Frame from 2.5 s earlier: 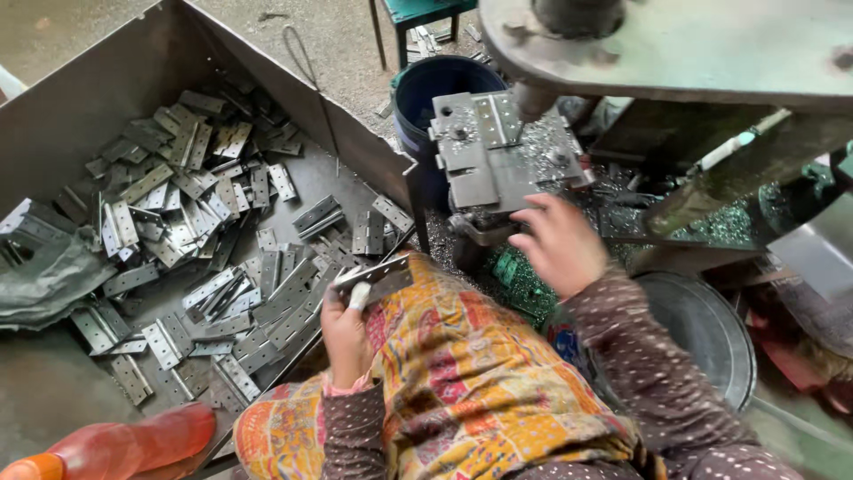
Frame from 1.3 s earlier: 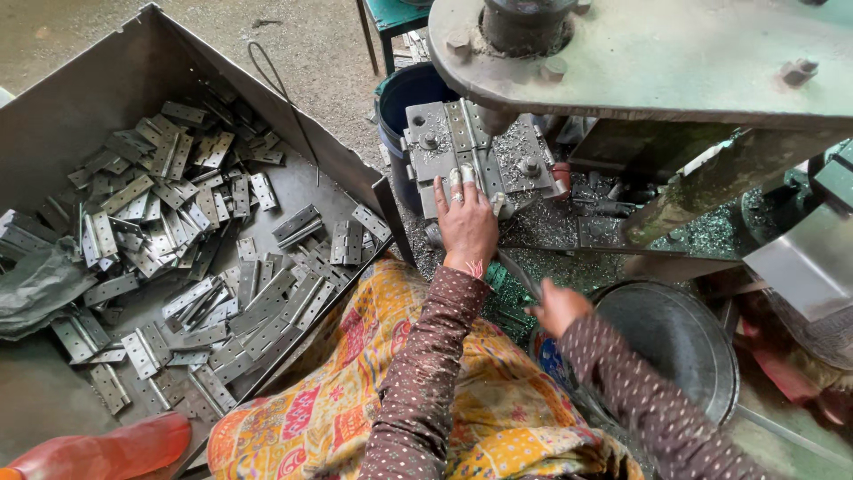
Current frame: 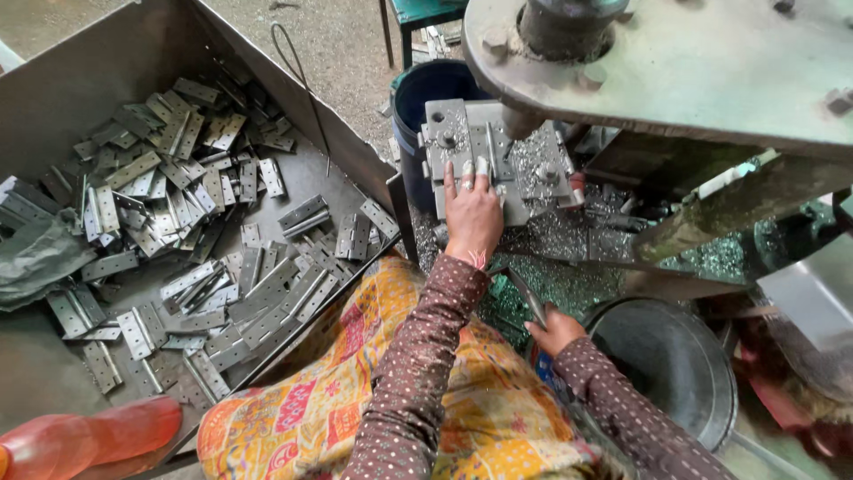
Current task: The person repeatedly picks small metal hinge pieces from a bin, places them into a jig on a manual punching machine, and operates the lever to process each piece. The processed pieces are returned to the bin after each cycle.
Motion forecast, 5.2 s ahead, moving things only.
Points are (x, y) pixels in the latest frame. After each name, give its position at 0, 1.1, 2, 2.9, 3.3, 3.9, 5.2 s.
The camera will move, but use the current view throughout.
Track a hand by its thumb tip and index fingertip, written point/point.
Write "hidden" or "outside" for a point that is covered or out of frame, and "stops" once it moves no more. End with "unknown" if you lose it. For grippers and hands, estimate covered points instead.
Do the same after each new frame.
steel butt hinge: (490, 152) (511, 223) (502, 205) (492, 174) (496, 168) (488, 142) (488, 141)
metal machine lever: (530, 301) (539, 285) (538, 286) (536, 299) (540, 295) (539, 292) (529, 278)
left hand: (493, 198)/(490, 199) (510, 251)/(507, 236) (511, 235)/(492, 210) (501, 194)/(488, 185) (494, 197)/(489, 198) (500, 188)/(487, 197) (357, 250)/(349, 234)
right hand: (523, 323)/(542, 317) (547, 280)/(565, 262) (550, 284)/(561, 272) (529, 323)/(551, 318) (534, 319)/(560, 312) (531, 319)/(557, 315) (543, 281)/(551, 269)

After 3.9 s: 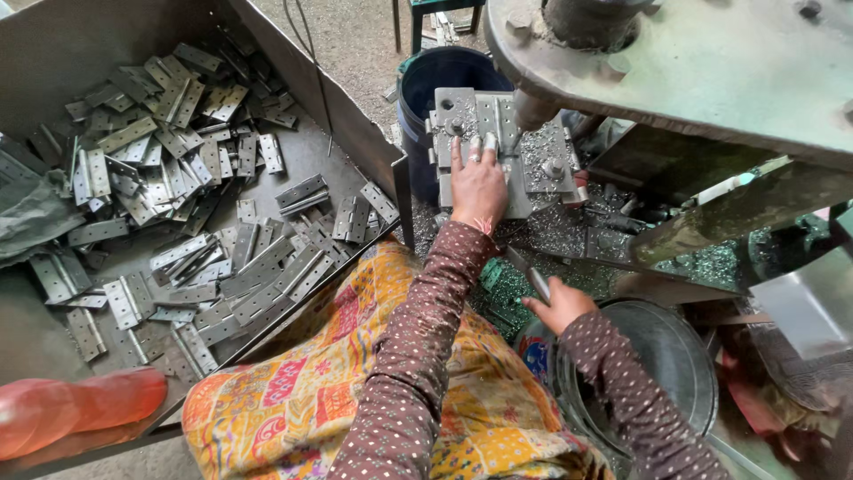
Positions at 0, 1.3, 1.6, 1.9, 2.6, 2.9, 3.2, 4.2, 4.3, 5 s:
steel butt hinge: (350, 217) (352, 216) (426, 157) (503, 184) (501, 171) (498, 169) (498, 172) (500, 134) (496, 136) (493, 145)
metal machine lever: (536, 280) (531, 265) (533, 263) (538, 265) (531, 293) (534, 276) (526, 302) (533, 285) (530, 286) (534, 278)
left hand: (506, 172)/(493, 180) (355, 228)/(349, 210) (428, 183)/(422, 159) (508, 224)/(494, 188) (501, 204)/(495, 183) (501, 201)/(494, 184) (505, 201)/(492, 184) (495, 170)/(490, 156) (495, 169)/(489, 160) (491, 182)/(481, 173)
right hand: (526, 306)/(552, 304) (544, 269)/(553, 257) (548, 268)/(555, 260) (548, 272)/(555, 264) (523, 303)/(542, 299) (525, 302)/(549, 297) (520, 315)/(537, 311) (525, 307)/(543, 308) (520, 305)/(543, 307) (524, 302)/(550, 303)

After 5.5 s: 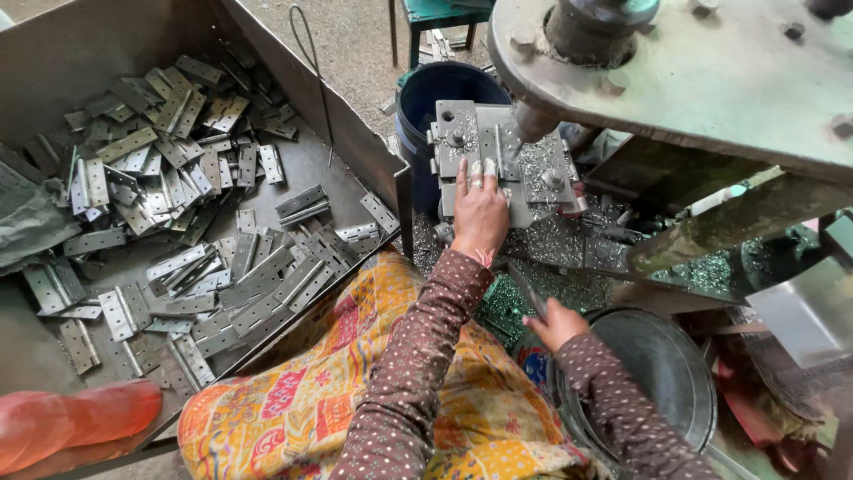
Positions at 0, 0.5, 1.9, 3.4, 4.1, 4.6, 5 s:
steel butt hinge: (498, 153) (498, 132) (509, 197) (500, 162) (499, 151) (486, 131) (500, 127)
metal machine lever: (532, 296) (534, 294) (539, 278) (527, 305) (530, 301) (533, 295) (544, 272)
left hand: (502, 187)/(491, 177) (497, 172)/(488, 177) (518, 231)/(502, 199) (507, 189)/(496, 173) (499, 192)/(491, 186) (505, 190)/(499, 189) (341, 271)/(322, 247)
right hand: (526, 316)/(552, 311) (526, 313)/(544, 314) (550, 277)/(560, 269) (520, 316)/(538, 314) (521, 319)/(539, 316) (524, 311)/(545, 305) (554, 275)/(568, 264)

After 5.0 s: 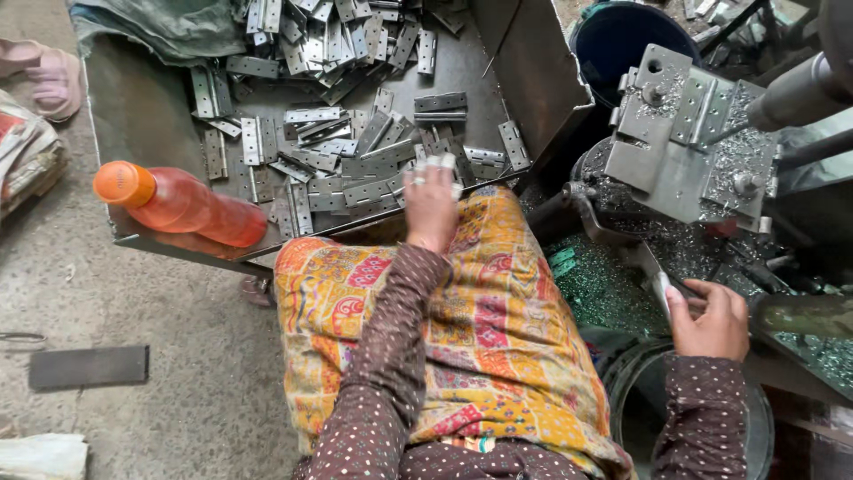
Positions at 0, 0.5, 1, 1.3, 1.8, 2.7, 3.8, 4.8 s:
steel butt hinge: (701, 111) (701, 111) (701, 111) (701, 111) (695, 113) (703, 82) hidden hidden
steel butt hinge: hidden (418, 158) (643, 147) (656, 175) (670, 182) (679, 144) (693, 110) (688, 182)
metal machine lever: (661, 284) (655, 278) (653, 284) (655, 290) (651, 290) (615, 301) (613, 303) (657, 292)
left hand: (452, 189)/(447, 158) (426, 173)/(428, 171) (637, 162)/(658, 138) (659, 225)/(663, 189) (680, 216)/(665, 179) (669, 183)/(661, 169) (663, 168)/(652, 168) (716, 225)/(716, 211)
right hand: (673, 292)/(693, 288) (664, 291)/(680, 287) (657, 296)/(675, 293) (654, 299)/(670, 296) (652, 298)/(667, 293) (605, 309)/(625, 319) (604, 312)/(623, 321) (672, 293)/(695, 289)

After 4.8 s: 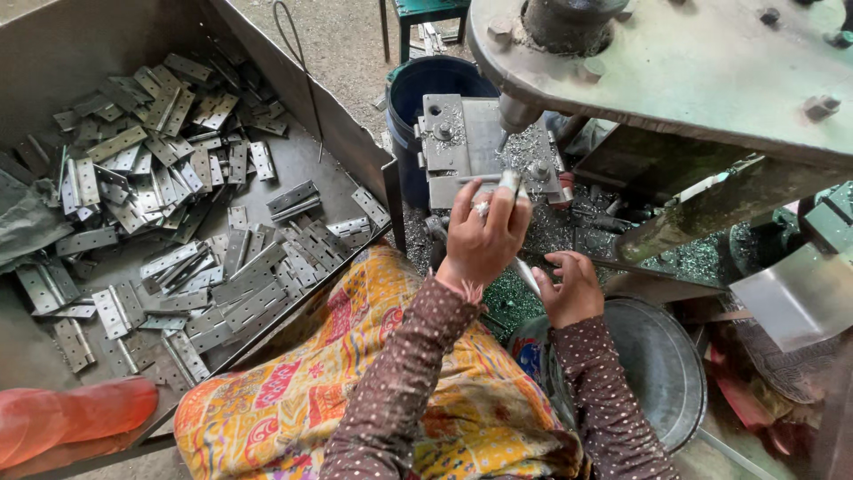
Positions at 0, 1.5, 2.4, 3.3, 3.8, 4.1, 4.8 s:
steel butt hinge: (490, 184) (487, 174) (482, 138) (486, 128) stops
steel butt hinge: hidden hidden hidden (258, 319) (271, 310) (268, 308) (513, 191)
metal machine lever: (526, 275) (523, 289) (519, 290) (544, 274) (540, 275) (539, 274) (534, 285)
left hand: (522, 208)/(516, 198) (494, 193)/(481, 172) (484, 184)/(477, 175) (321, 279)/(309, 258) (253, 324)/(234, 306) (258, 316)/(254, 310) (514, 242)/(520, 217)
right hand: (535, 270)/(551, 258) (517, 309)/(540, 304) (511, 313)/(531, 307) (539, 295)/(562, 294) (531, 294)/(555, 293) (528, 292)/(552, 289) (520, 299)/(548, 291)

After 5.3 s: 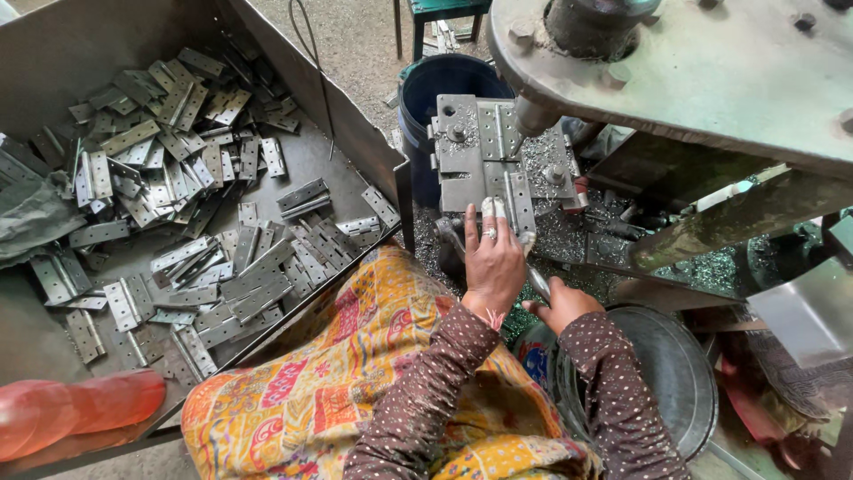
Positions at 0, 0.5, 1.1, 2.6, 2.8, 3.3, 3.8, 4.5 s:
steel butt hinge: (500, 132) (498, 120) (499, 109) hidden hidden hidden hidden hidden
steel butt hinge: (509, 197) (502, 173) (504, 162) (503, 146) (500, 129) (505, 155) (506, 193) (490, 192)
metal machine lever: (537, 280) (536, 278) (539, 283) (532, 297) (538, 287) (538, 272) (538, 276) (536, 279)
left hand: (510, 239)/(498, 214) (510, 203)/(496, 181) (514, 189)/(500, 186) (501, 185)/(494, 179) (502, 169)/(492, 165) (510, 194)/(498, 202) (527, 208)/(521, 204) (503, 222)/(485, 194)
right hand: (523, 306)/(555, 295) (525, 301)/(554, 292) (529, 305)/(555, 299) (523, 315)/(541, 316) (528, 308)/(552, 303) (542, 282)/(558, 274) (547, 273)/(563, 260) (545, 281)/(559, 270)

